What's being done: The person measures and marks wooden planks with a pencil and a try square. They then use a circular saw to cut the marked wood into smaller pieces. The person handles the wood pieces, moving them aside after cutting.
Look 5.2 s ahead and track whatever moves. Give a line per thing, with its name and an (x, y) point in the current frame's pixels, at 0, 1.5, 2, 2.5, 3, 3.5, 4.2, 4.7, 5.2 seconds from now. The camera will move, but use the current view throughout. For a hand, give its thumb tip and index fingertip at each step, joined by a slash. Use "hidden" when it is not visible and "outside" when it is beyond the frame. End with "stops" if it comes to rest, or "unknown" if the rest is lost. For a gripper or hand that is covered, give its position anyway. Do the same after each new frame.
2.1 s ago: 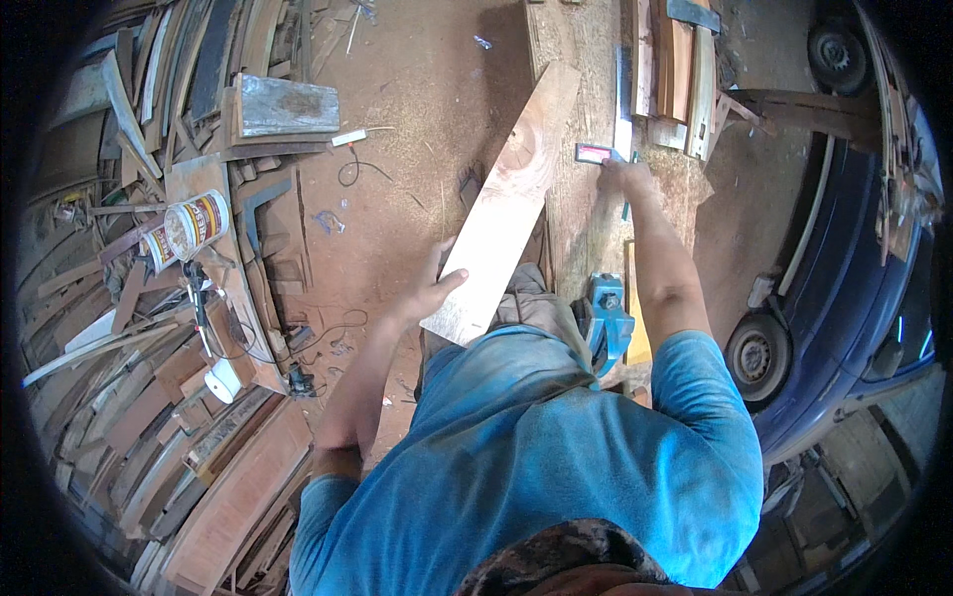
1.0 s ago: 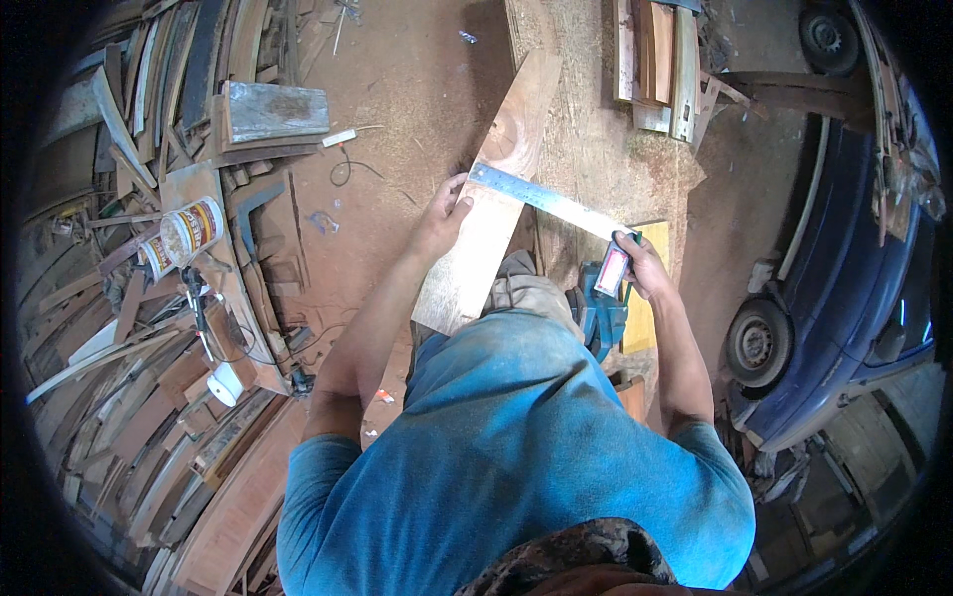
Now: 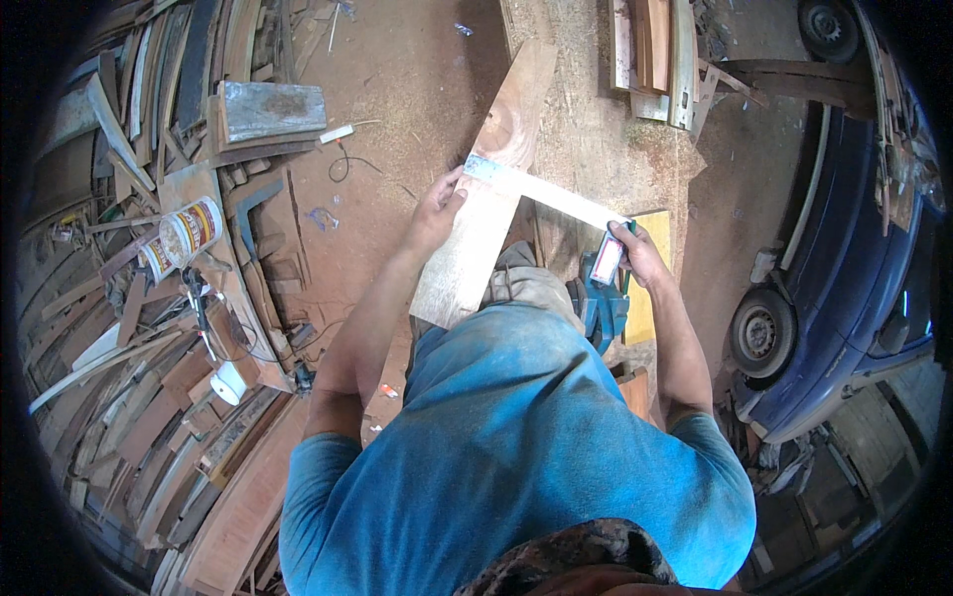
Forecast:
light wooden plank: (488, 182) (447, 206) (491, 209) (543, 230) (531, 228) (514, 214) (509, 209) stops
metal try square: (570, 204) (629, 210) stops
green pencil: (628, 250) (721, 343) outside hidden hidden hidden hidden hidden hidden
left hand: (465, 195)/(463, 175) (421, 245)/(476, 261) (479, 233)/(485, 229) (523, 273)/(508, 265) (507, 271)/(498, 259) (476, 253)/(494, 260) (470, 248)/(489, 258) stops
right hand: (613, 224)/(608, 233) (715, 353)/(729, 315) outside outside (639, 317)/(643, 307) (614, 301)/(617, 293) (609, 292)/(610, 285) (604, 285)/(607, 275) (600, 280)/(603, 271)

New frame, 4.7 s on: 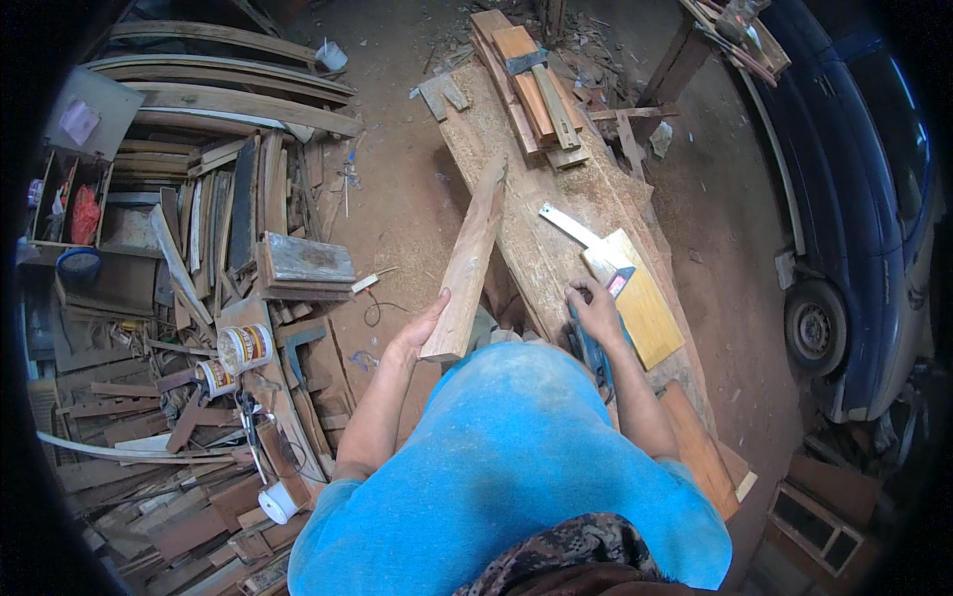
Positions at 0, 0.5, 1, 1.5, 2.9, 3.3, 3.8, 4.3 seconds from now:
light wooden plank: (471, 256) (470, 257) (474, 261) (467, 249) (420, 371) (384, 456) (446, 562) (466, 592)
left hand: (447, 291)/(468, 304) (447, 292)/(470, 305) (455, 295)/(462, 306) (410, 313)/(400, 289) (416, 422)/(420, 426) (416, 509)/(435, 504) (485, 573)/(508, 559) outside/(508, 587)
right hand: (570, 291)/(575, 287) (570, 292)/(573, 289) (572, 295)/(577, 293) (566, 291)/(571, 286) (420, 318)/(425, 319) (365, 430)/(372, 427) (386, 475)/(390, 470) (373, 529)/(375, 527)

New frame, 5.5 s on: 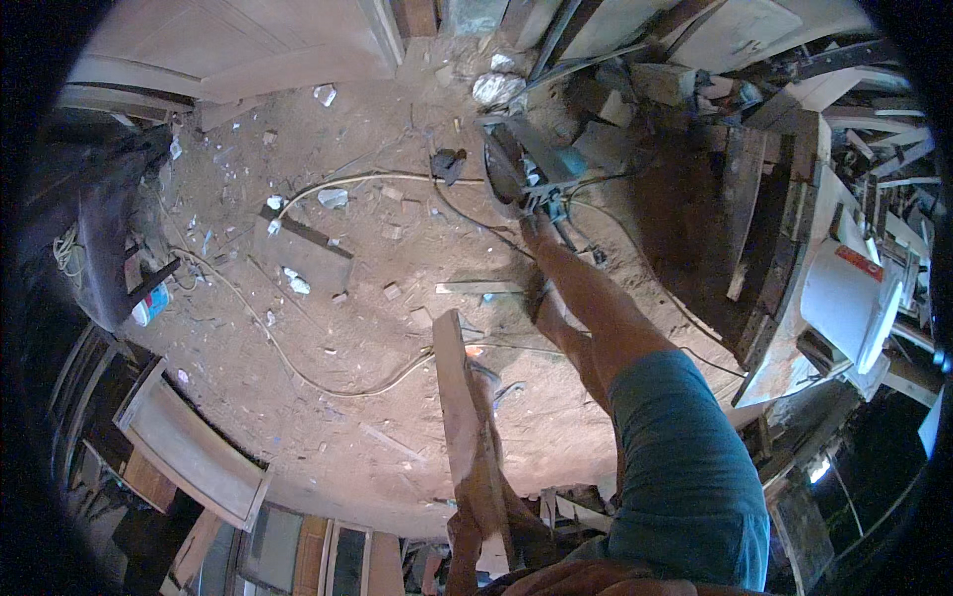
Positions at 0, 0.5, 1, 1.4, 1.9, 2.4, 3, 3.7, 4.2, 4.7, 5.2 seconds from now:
light wooden plank: (468, 432) (436, 525) outside outside (769, 589) (860, 415) (866, 362) (846, 385) (846, 385) hidden hidden
teal circular saw: (529, 168) (686, 333) hidden outside outside outside outside outside (676, 565) (513, 387) (502, 355)
left hand: (461, 508)/(470, 507) (429, 532)/(434, 526) (329, 527)/(325, 499) (385, 535)/(361, 502) (650, 573)/(583, 535) (803, 378)/(750, 362) (760, 358)/(722, 358) (465, 379)/(462, 397) (363, 325)/(351, 318) (415, 136)/(411, 113) (430, 142)/(418, 130)
right hand: (527, 218)/(515, 216) (573, 296)/(580, 274) outside outside outside/(649, 590) (655, 587)/(650, 583) outside/(709, 591) (723, 585)/(713, 585) (617, 508)/(600, 513) (505, 424)/(489, 429) (492, 405)/(484, 405)

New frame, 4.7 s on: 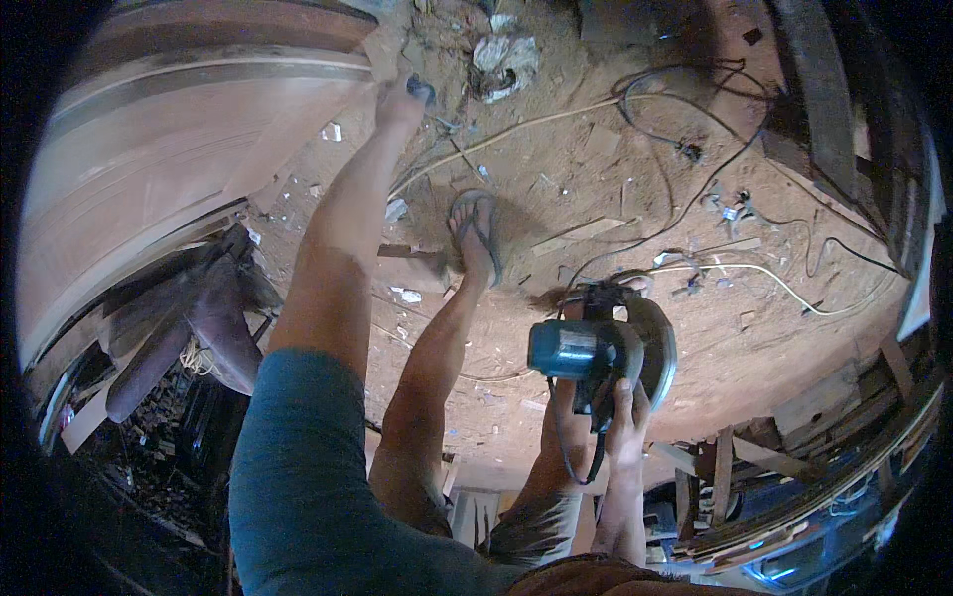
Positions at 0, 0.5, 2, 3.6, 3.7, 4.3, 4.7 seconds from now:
teal circular saw: (608, 352) (591, 335) (608, 303) (609, 296) (609, 296) (613, 306) (605, 452)
left hand: (421, 93)/(404, 76) (436, 91)/(422, 85) (437, 135)/(435, 131) (446, 147)/(441, 143) (446, 147)/(441, 143) (436, 155)/(405, 141) (653, 232)/(629, 197)
right hand: (627, 384)/(614, 389) (596, 372)/(594, 368) (621, 329)/(610, 341) (625, 319)/(612, 332) (625, 319)/(612, 333) (628, 333)/(617, 344) (602, 507)/(602, 492)

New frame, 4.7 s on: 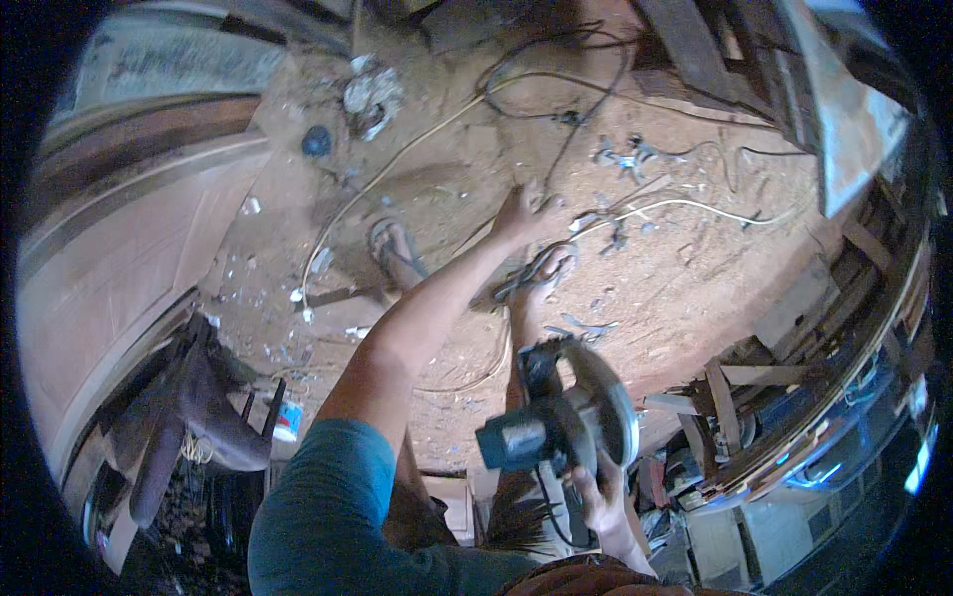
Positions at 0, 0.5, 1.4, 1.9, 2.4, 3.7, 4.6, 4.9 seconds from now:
teal circular saw: (563, 417) (631, 467) (783, 539) (876, 485) (911, 406) (901, 342) stops
black power cord with plug: (567, 118) (680, 171) hidden hidden hidden (920, 198) hidden hidden
white power strip: hidden (844, 130) (844, 130) (844, 130) (844, 130) (844, 130) (914, 201) hidden
left hand: (559, 201)/(529, 176) (555, 230)/(545, 216) unknown
right hand: (575, 469)/(575, 455) (632, 483)/(617, 488) (785, 525)/(780, 515) (877, 478)/(877, 461) (916, 387)/(918, 375) (894, 180)/(895, 184) (922, 215)/(919, 196) unknown

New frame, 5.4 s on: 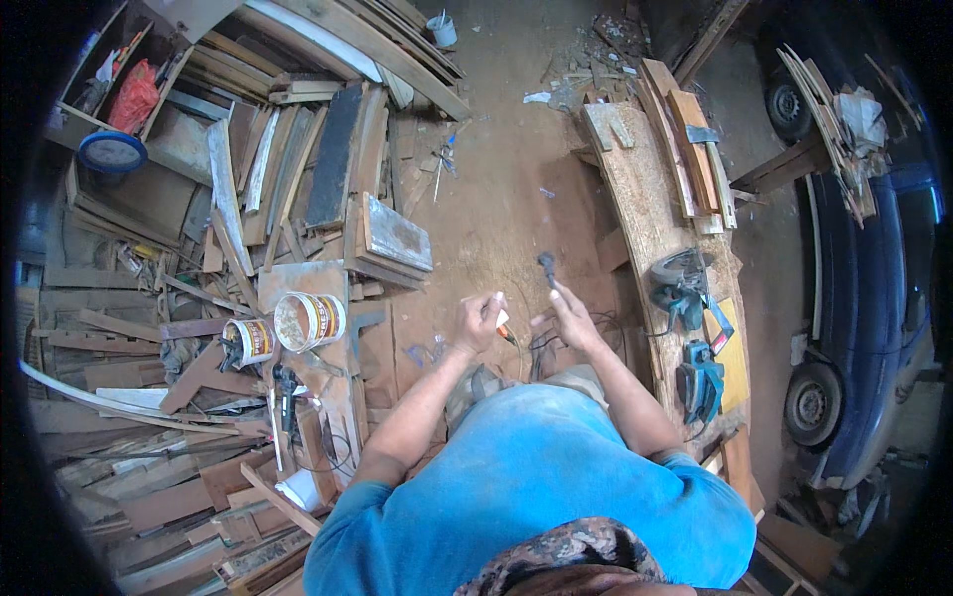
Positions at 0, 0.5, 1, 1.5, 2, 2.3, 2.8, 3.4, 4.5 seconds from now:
black power cord with plug: (546, 264) (551, 307) (469, 345) (514, 382) (504, 399) (492, 416) (485, 413) (462, 423) (460, 425)
white power strip: (499, 319) (476, 340) (458, 305) (375, 388) (437, 341) (444, 337) (398, 358) (411, 331) (414, 354)
left hand: (501, 299)/(502, 309) (458, 317)/(471, 333) (386, 332)/(427, 323) (406, 445)/(417, 398) (409, 422)/(449, 351) (411, 417)/(452, 351) (358, 450)/(411, 381) (376, 419)/(413, 353) (386, 446)/(407, 373)
right hand: (551, 296)/(543, 289) (538, 332)/(534, 330) (456, 381)/(457, 364) (536, 390)/(528, 385) (526, 414)/(525, 391) (516, 427)/(515, 403) (506, 422)/(505, 401) (486, 433)/(490, 415) (477, 438)/(488, 426)

